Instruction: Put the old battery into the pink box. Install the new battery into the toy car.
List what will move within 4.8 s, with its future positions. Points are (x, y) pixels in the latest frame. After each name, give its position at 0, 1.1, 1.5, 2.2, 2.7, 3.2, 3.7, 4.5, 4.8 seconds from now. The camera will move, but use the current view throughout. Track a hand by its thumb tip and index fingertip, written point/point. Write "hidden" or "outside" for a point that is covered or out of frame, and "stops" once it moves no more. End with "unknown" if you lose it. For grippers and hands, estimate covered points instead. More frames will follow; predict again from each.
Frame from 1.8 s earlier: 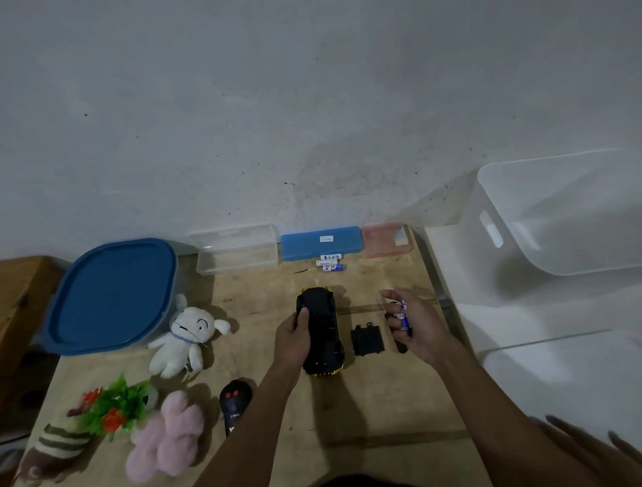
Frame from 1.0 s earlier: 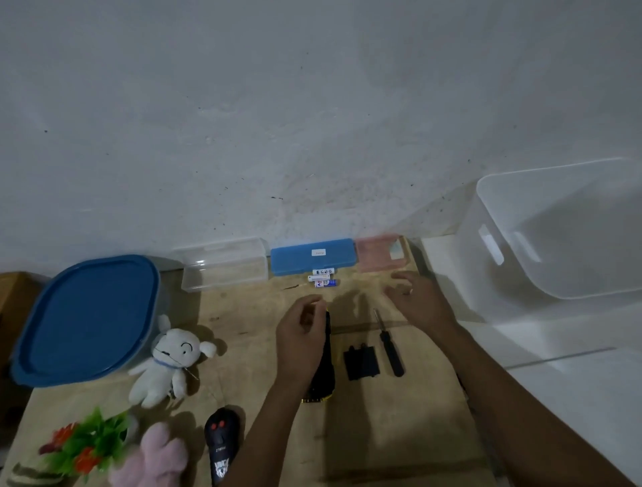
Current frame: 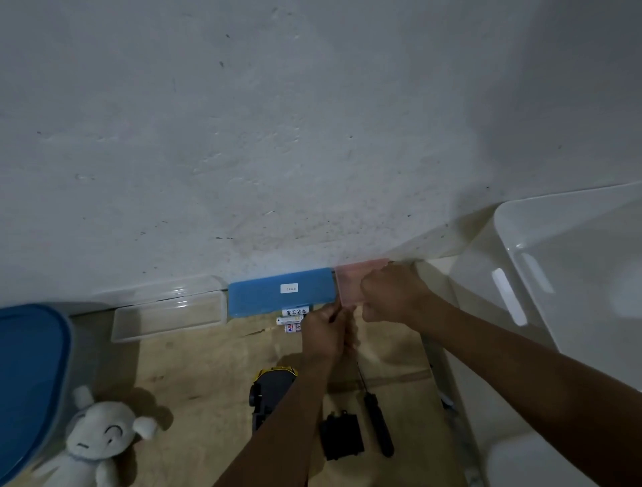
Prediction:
gold and black toy car: (271, 402) (271, 402) (271, 402) (271, 402) (271, 402) (271, 402) (290, 413) (274, 415) (277, 411)
small pink lidded box: (359, 281) (373, 268) (371, 267) (370, 283) stops
blue and white battery: (294, 328) (294, 328) (294, 328) (294, 328) (294, 328) (294, 328) (296, 329) (301, 390) (261, 453)
left hand: (350, 307)/(357, 313) (346, 299)/(356, 313) (346, 299)/(356, 313) (347, 305)/(349, 306) (349, 299)/(350, 305) (291, 327)/(288, 320) (271, 403)/(267, 398) (235, 416)/(251, 388) (242, 429)/(251, 390)
right hand: (369, 302)/(374, 297) (343, 281)/(357, 289) (343, 286)/(343, 281) (379, 297)/(375, 281) (378, 294)/(375, 278) (330, 331)/(326, 315) (300, 334)/(301, 325) (298, 392)/(302, 363) (260, 456)/(271, 434)

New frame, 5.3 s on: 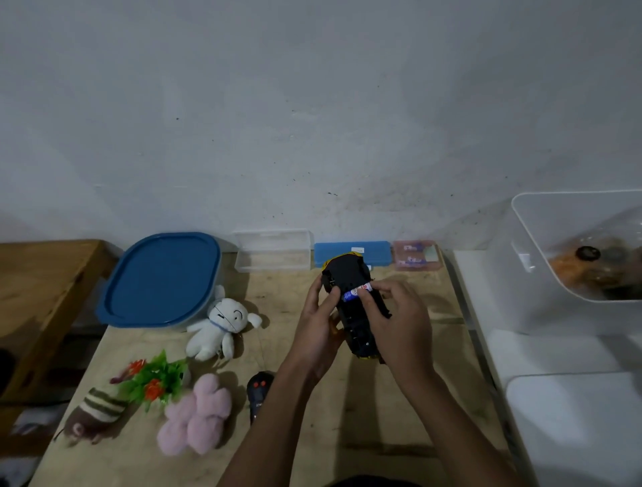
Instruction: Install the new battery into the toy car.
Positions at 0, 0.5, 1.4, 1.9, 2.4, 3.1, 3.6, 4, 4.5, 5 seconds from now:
gold and black toy car: (353, 306) (346, 311) (309, 292) (311, 303) (306, 310) (313, 307) (319, 306) (325, 306) (315, 294) (312, 293)
blue and white battery: (357, 292) (349, 299) (304, 278) (306, 290) (304, 300) (310, 296) (319, 297) (326, 295) (311, 282) (308, 281)
white battery: (356, 272) (356, 272) (353, 278) (351, 274) (316, 299) (316, 303) (324, 304) (330, 304) (316, 292) (312, 292)
left hand: (340, 288)/(336, 267) (335, 297)/(329, 276) (291, 279)/(285, 263) (292, 289)/(285, 273) (295, 296)/(281, 275) (298, 297)/(292, 273) (306, 300)/(301, 273) (313, 299)/(314, 274) (301, 286)/(298, 269) (298, 286)/(294, 269)
right hand: (364, 290)/(370, 288) (356, 304)/(357, 298) (356, 278)/(359, 278) (353, 274)/(352, 258) (311, 304)/(314, 286) (306, 314)/(327, 275) (312, 312)/(317, 295) (318, 309)/(325, 294) (359, 281)/(357, 268) (362, 277)/(363, 273)

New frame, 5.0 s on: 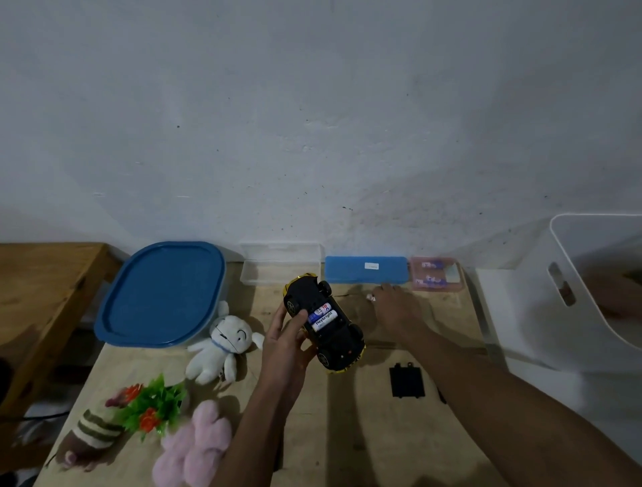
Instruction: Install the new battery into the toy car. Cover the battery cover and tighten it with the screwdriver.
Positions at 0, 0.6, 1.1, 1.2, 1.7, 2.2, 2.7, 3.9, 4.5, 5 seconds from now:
gold and black toy car: (324, 322) (332, 318) (334, 323) (332, 323) (328, 321) (336, 330) (341, 334) (343, 347) (355, 361) (358, 366)
black battery cover: (406, 381) (406, 381) (406, 381) (406, 381) (406, 381) (406, 381) (406, 381) (403, 376) (365, 354) (359, 365)
blue and white battery: (320, 312) (326, 306) (335, 313) (332, 312) (327, 311) (332, 317) (337, 320) (339, 332) (336, 346) hidden
white battery: (324, 320) (332, 314) (342, 322) (339, 321) (333, 321) (336, 328) (342, 332) (343, 343) (337, 356) hidden
white battery: (372, 297) (385, 306) (358, 326) (356, 323) (339, 333) (342, 339) (348, 342) (347, 354) (355, 367) hidden
left hand: (308, 314)/(304, 293) (313, 309)/(314, 289) (323, 317)/(319, 293) (319, 317)/(316, 292) (314, 315)/(312, 292) (317, 318)/(318, 292) (323, 324)/(324, 297) (324, 331)/(328, 309) (334, 337)/(345, 319) (336, 340)/(348, 321)
right hand: (377, 298)/(377, 292) (393, 301)/(397, 289) (362, 321)/(370, 305) (363, 319)/(369, 304) (355, 321)/(353, 312) (360, 324)/(348, 323) (361, 326)/(353, 326) (406, 379)/(408, 364) (378, 349)/(379, 328) (373, 357)/(372, 337)

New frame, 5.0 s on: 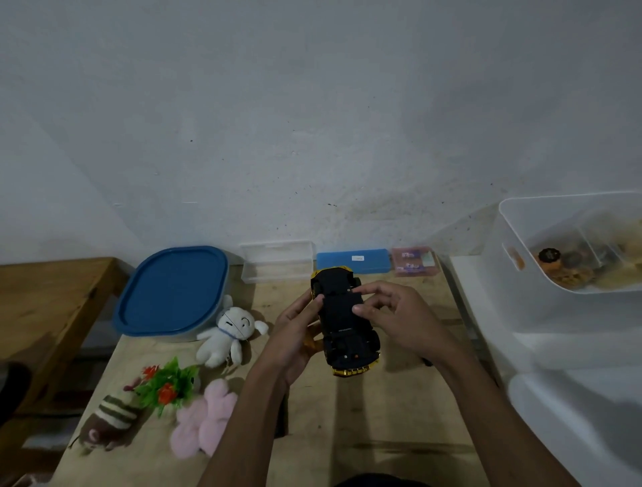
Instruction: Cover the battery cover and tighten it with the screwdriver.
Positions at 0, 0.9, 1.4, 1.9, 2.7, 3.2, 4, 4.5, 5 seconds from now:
gold and black toy car: (344, 321) (343, 315) (345, 316) (348, 319) (335, 308) (324, 299) stops
black battery cover: (342, 310) (340, 308) (343, 312) (347, 316) (334, 304) (323, 294) (323, 292) (322, 293) (327, 293)
black-handled screwdriver: (426, 362) (426, 362) (426, 362) (426, 362) (413, 312) (358, 272) (353, 278) (347, 278) (348, 283)
left hand: (325, 300)/(334, 287) (323, 293)/(333, 280) (330, 304)/(325, 279) (342, 312)/(330, 283) (334, 316)/(328, 294) (329, 299)/(318, 281) (333, 298)/(312, 273) stops
right hand: (354, 306)/(352, 290) (349, 303)/(350, 283) (348, 303)/(343, 303) (356, 304)/(345, 310) (408, 314)/(402, 314) (349, 277)/(349, 275) (350, 282)/(348, 279) (349, 282)/(348, 278) (351, 290)/(364, 282)

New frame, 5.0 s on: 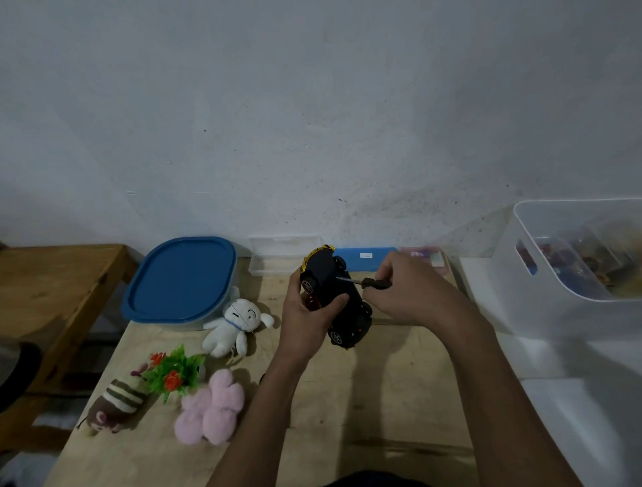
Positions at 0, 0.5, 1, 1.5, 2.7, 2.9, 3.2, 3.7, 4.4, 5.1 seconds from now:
gold and black toy car: (335, 296) (335, 294) (334, 294) (326, 293) (328, 294) (325, 292) (321, 283) (319, 286) (316, 294) (312, 292)
black battery cover: (338, 290) (339, 287) (341, 288) (333, 288) (336, 289) (332, 287) (330, 279) (327, 281) (324, 290) (320, 288)
black-handled screwdriver: (373, 283) (376, 278) (378, 280) (374, 284) (380, 286) (370, 287) (368, 278) (368, 285) (365, 288) (359, 288)
left hand: (345, 297)/(323, 266) (344, 297)/(320, 262) (344, 298)/(324, 261) (336, 296)/(313, 259) (338, 299)/(320, 259) (336, 297)/(318, 257) (330, 290)/(314, 247) (329, 290)/(312, 249) (327, 299)/(309, 257) (322, 296)/(305, 258)
right hand: (363, 288)/(376, 281) (370, 281)/(378, 280) (377, 263)/(389, 289) (363, 286)/(377, 287) (368, 288)/(379, 297) (363, 278)/(366, 296) (366, 266)/(383, 297) (356, 293)/(370, 289) (353, 287)/(363, 293) (353, 276)/(356, 299)

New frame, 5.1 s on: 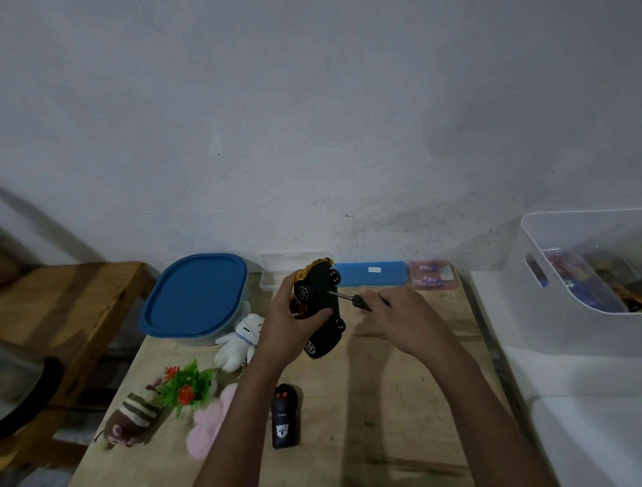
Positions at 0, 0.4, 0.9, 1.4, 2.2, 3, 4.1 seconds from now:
gold and black toy car: (319, 306) (319, 304) (318, 307) (323, 310) (322, 308) (332, 313) (351, 363)
black battery cover: (327, 302) (327, 300) (326, 303) (331, 306) (330, 304) (340, 307) hidden
black-handled screwdriver: (364, 302) (364, 303) (361, 305) (369, 308) (362, 309) (379, 314) (426, 325)
left hand: (329, 310)/(312, 273) (329, 309)/(311, 271) (329, 311)/(312, 274) (334, 315)/(316, 276) (332, 314)/(316, 276) (341, 316)/(324, 281) (366, 346)/(347, 330)
right hand: (359, 290)/(362, 313) (357, 301)/(364, 313) (350, 308)/(364, 302) (358, 315)/(373, 308) (348, 313)/(354, 318) (373, 298)/(371, 323) (423, 328)/(421, 334)

